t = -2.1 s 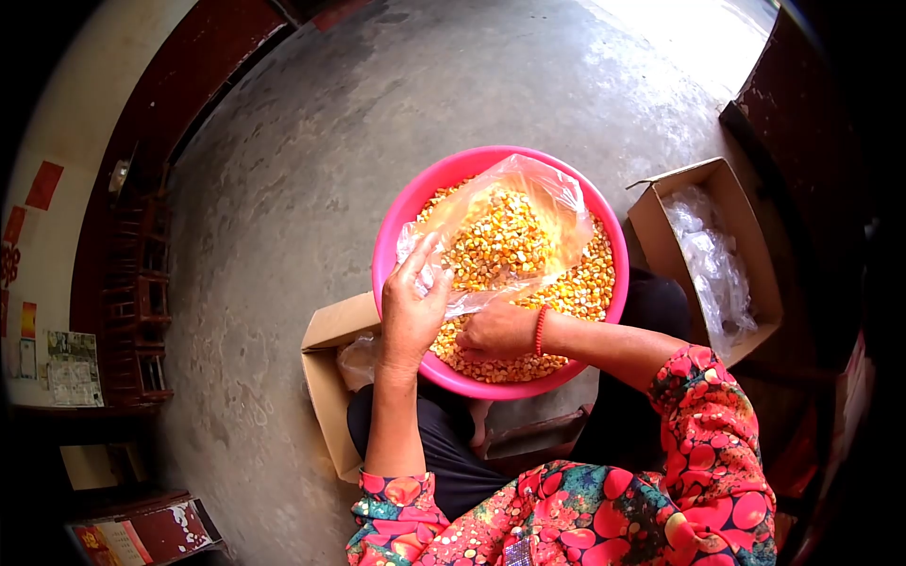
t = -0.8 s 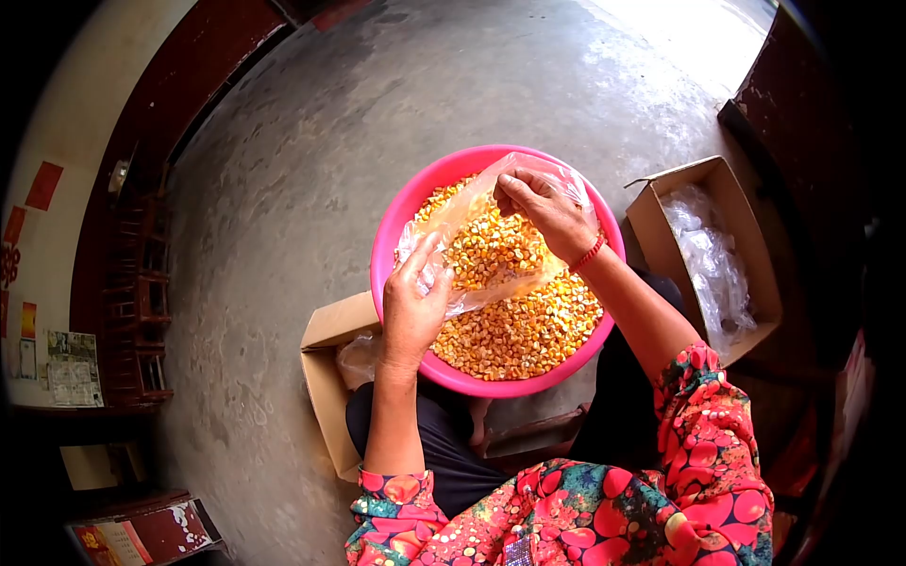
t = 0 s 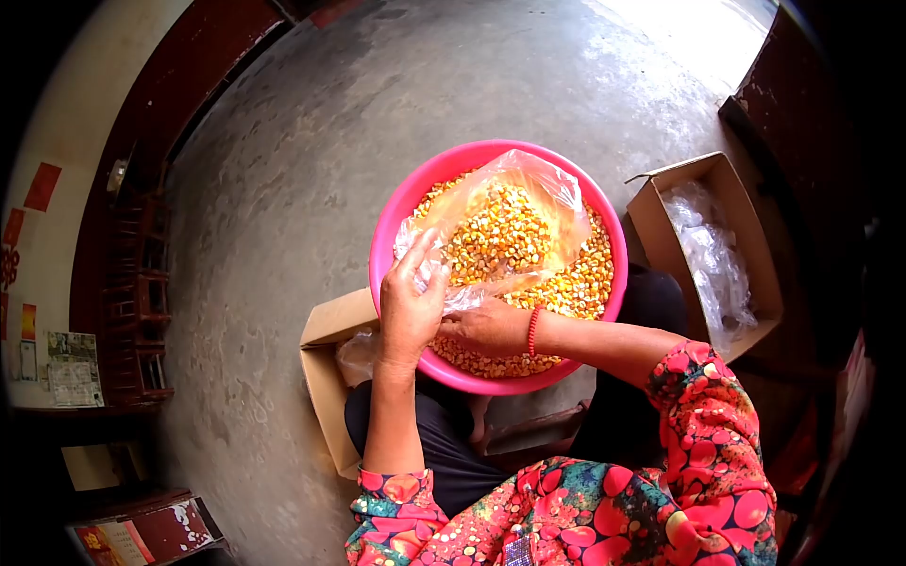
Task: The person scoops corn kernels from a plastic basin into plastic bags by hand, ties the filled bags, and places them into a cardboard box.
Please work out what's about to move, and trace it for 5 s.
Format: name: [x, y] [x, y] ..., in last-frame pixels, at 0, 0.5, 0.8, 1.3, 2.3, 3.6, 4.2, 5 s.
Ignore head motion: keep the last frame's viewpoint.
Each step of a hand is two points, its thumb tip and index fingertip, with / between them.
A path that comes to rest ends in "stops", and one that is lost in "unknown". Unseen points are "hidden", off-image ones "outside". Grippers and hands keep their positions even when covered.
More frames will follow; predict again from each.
right hand: [451, 337]/[442, 328] [463, 351]/[473, 343] [449, 335]/[451, 329] [459, 237]/[473, 268] [456, 359]/[450, 363] [441, 366]/[454, 356] [476, 204]/[481, 224] [448, 339]/[431, 329]

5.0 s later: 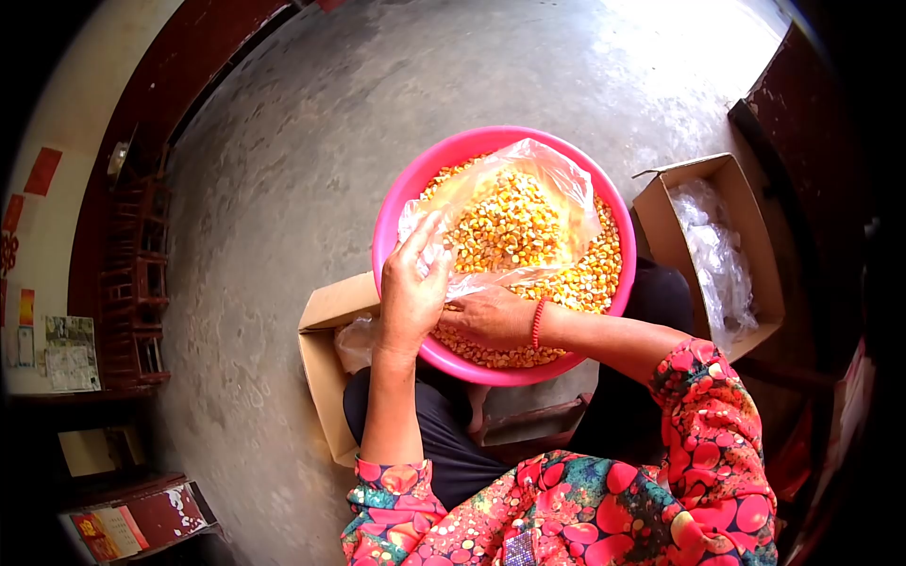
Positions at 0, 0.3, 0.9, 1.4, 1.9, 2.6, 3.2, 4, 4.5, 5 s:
clear plastic bag of corn kernels: [503, 218] [502, 219] [501, 220] [487, 235] [472, 224] [459, 223] [450, 222] [478, 218] [482, 227] [477, 230]
left hand: [448, 252]/[438, 216] [447, 254]/[436, 218] [443, 251]/[434, 215] [444, 260]/[440, 223] [410, 240]/[393, 202] [406, 249]/[373, 194] [417, 257]/[384, 199] [454, 262]/[434, 201] [457, 274]/[452, 210] [443, 268]/[434, 209]
right hand: [452, 327]/[434, 316] [465, 332]/[469, 324] [459, 334]/[474, 326] [474, 211]/[478, 225] [502, 283]/[502, 266] [517, 208]/[512, 185] [471, 329]/[476, 326] [484, 298]/[488, 290] [470, 242]/[483, 252] [476, 228]/[489, 228]

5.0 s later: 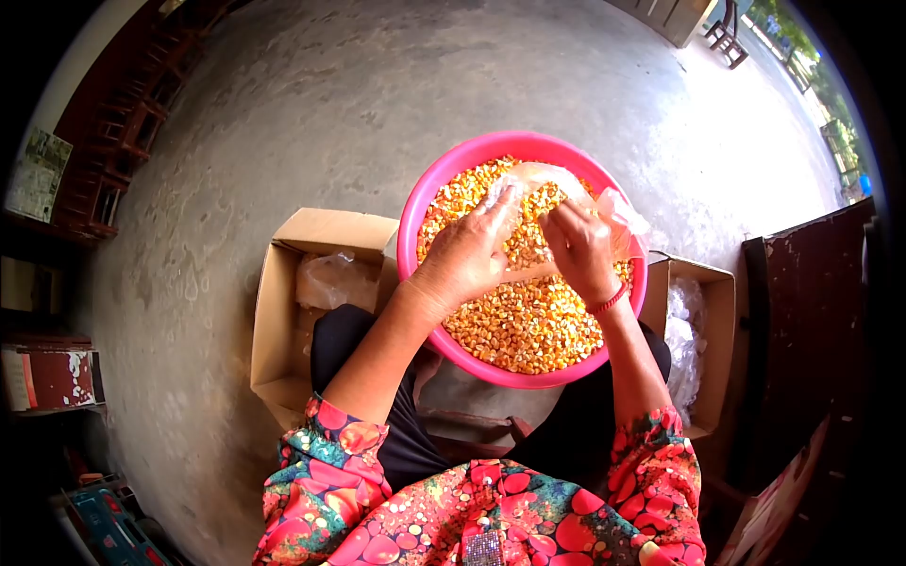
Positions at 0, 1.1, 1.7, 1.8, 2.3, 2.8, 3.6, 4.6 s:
right hand: [545, 225]/[555, 230] [479, 302]/[493, 295] [542, 201]/[551, 204] [546, 205]/[553, 205] [470, 318]/[480, 312] [472, 328]/[487, 323] [538, 217]/[553, 223] [472, 327]/[491, 324]

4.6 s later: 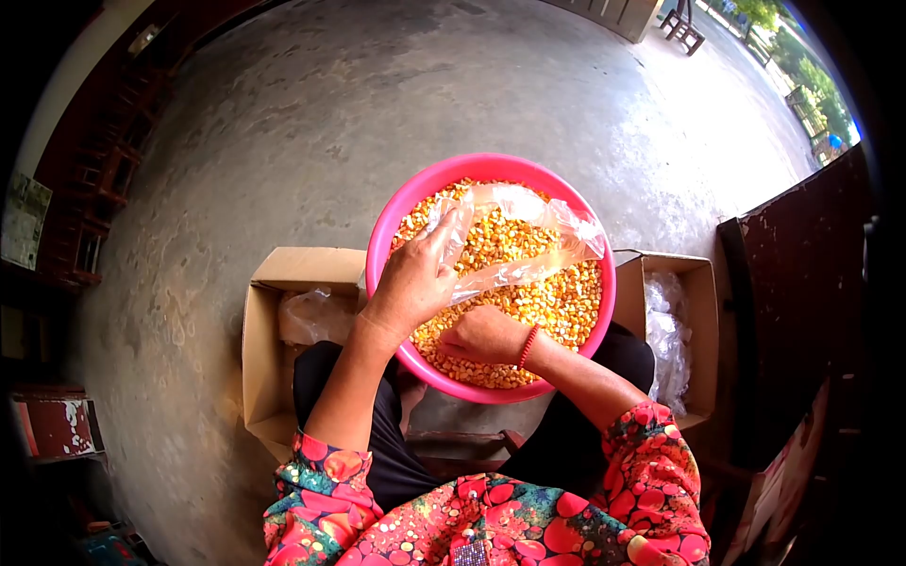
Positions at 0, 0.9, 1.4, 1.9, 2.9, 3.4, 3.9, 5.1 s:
clear plastic bag of corn kernels: [511, 241] [491, 242] [508, 242] [509, 240] [501, 238] [508, 240] [515, 241] [504, 257]
left hand: [441, 266]/[452, 207] [442, 267]/[457, 217] [438, 265]/[448, 209] [440, 266]/[451, 214] [443, 267]/[458, 214] [436, 262]/[448, 209] [439, 257]/[453, 204] [429, 281]/[426, 242]
right hand: [445, 349]/[464, 344] [484, 240]/[494, 240] [437, 328]/[447, 323] [440, 334]/[452, 330] [487, 246]/[492, 246] [446, 330]/[453, 328] [442, 342]/[458, 336] [510, 332]/[514, 332]

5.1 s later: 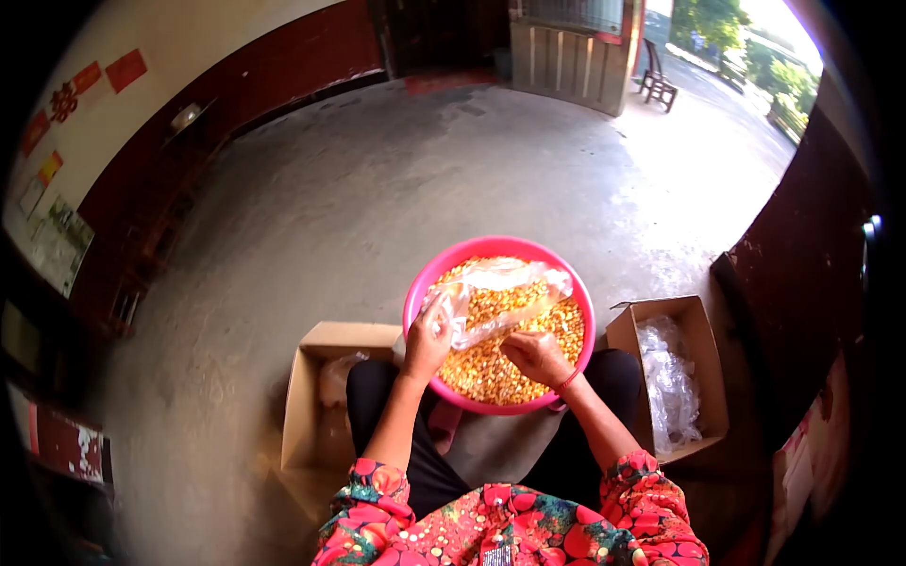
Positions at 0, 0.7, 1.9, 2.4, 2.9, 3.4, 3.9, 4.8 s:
clear plastic bag of corn kernels: [498, 299] [488, 324] [482, 318] [472, 282] [478, 286] [428, 329] [478, 332] [463, 342]
left hand: [448, 319]/[445, 291] [449, 368]/[455, 355] [435, 344]/[449, 359] [411, 231]/[419, 208] [446, 310]/[430, 266] [484, 305]/[483, 291] [512, 355]/[461, 296] [464, 315]/[481, 329]
right hand: [507, 348]/[510, 348] [521, 347]/[524, 347] [519, 277]/[518, 257] [549, 194]/[531, 198] [529, 239]/[524, 210] [482, 320]/[468, 284] [475, 329]/[461, 325] [525, 339]/[523, 317]

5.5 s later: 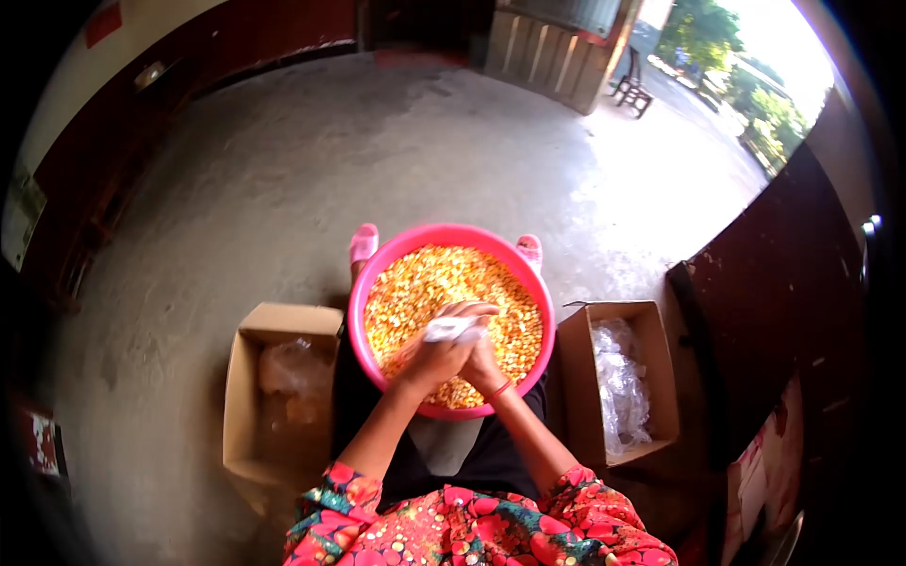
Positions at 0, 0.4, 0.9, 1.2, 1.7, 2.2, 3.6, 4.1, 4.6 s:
clear plastic bag of corn kernels: [450, 337] [441, 328] [462, 338] [465, 349] [449, 347] [474, 339] [297, 405] [290, 410] [294, 400]
left hand: [484, 333]/[492, 314] [455, 372]/[450, 338] [460, 354]/[463, 331] [452, 350]/[461, 336] [444, 330]/[454, 338] [474, 348]/[464, 296] [305, 398]/[307, 396] [280, 417]/[261, 423] [313, 405]/[306, 406]
right hand: [449, 331]/[448, 319] [436, 331]/[429, 312] [481, 315]/[459, 297] [511, 329]/[504, 322] [502, 309]/[494, 280] [456, 345]/[449, 330] [475, 380]/[470, 382] [471, 384]/[465, 383] [471, 387]/[465, 385]

